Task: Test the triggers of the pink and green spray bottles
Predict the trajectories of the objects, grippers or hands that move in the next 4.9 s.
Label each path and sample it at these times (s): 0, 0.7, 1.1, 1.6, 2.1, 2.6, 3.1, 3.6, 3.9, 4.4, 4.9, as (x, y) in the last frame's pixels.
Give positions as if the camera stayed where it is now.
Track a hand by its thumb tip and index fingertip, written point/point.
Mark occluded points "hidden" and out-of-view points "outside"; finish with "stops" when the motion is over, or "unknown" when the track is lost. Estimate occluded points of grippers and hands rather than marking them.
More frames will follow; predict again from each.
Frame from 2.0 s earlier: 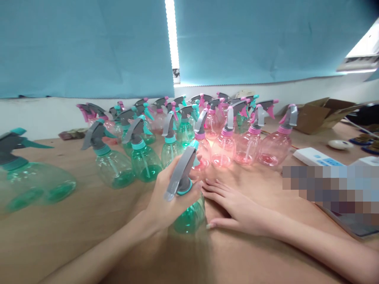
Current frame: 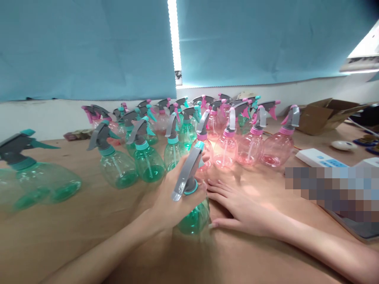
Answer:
left hand: (204, 185)/(206, 156) (204, 184)/(205, 156) (206, 182)/(207, 154) (202, 182)/(206, 165) (203, 183)/(206, 168) (204, 182)/(205, 154) (204, 182)/(205, 156) stops

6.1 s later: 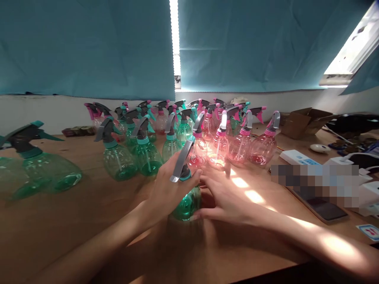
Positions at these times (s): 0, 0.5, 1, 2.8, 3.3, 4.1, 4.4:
green spray bottle: (185, 189) (139, 209) (67, 207) (84, 161) stops
green spray bottle: (117, 155) (117, 155) (117, 155) (112, 178) (167, 197) (180, 183) (179, 182)
left hand: (196, 170)/(195, 150) (148, 210)/(142, 182) (64, 207)/(63, 199) unknown
right hand: (194, 218)/(190, 181) (143, 247)/(144, 192) (103, 191)/(112, 175) (95, 188)/(114, 171) (158, 211)/(170, 189) (201, 189)/(196, 180) (201, 189)/(194, 178)

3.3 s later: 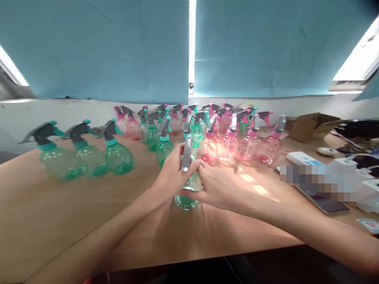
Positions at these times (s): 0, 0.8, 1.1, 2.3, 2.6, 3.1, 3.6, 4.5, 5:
green spray bottle: (187, 181) (197, 171) stops
left hand: (197, 160)/(194, 151) (206, 154)/(206, 144) (207, 156)/(205, 143) (206, 159)/(207, 144) stops
right hand: (180, 191)/(189, 176) (213, 180)/(207, 173) (213, 180)/(206, 172) (214, 183)/(208, 172) stops

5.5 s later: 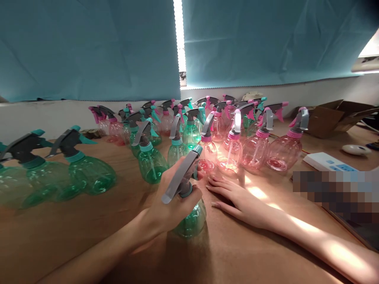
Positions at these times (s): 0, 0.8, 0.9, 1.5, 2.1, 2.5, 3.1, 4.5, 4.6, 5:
left hand: (197, 186)/(194, 181) (200, 179)/(202, 162) (200, 179)/(201, 161) (201, 179)/(202, 161) (199, 182)/(199, 175) (197, 184)/(194, 180) (200, 181)/(202, 158) (201, 176)/(202, 154) (201, 176)/(202, 155) (201, 178)/(201, 159)

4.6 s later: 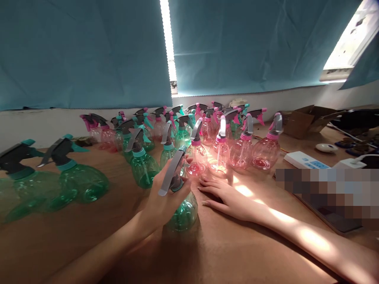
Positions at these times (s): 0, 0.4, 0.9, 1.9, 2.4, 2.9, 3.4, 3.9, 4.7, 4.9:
left hand: (190, 177)/(191, 158) (190, 179)/(190, 162) (189, 179)/(190, 163) (187, 180)/(189, 165) (186, 184)/(190, 177) (187, 185)/(189, 175) (192, 182)/(191, 157) (189, 187)/(190, 158) (191, 187)/(191, 167) (191, 187)/(191, 165)

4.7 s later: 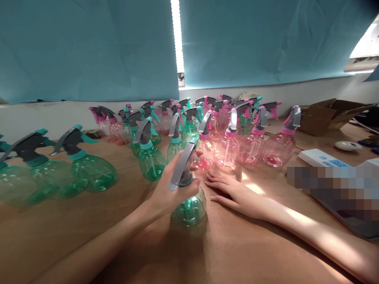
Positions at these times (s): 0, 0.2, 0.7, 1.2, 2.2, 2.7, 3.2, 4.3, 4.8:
left hand: (199, 180)/(199, 161) (200, 181)/(199, 158) (199, 179)/(197, 165) (199, 180)/(198, 162) (200, 179)/(202, 165) (204, 179)/(201, 164) (204, 179)/(201, 168) (201, 178)/(202, 153) (201, 178)/(202, 157)

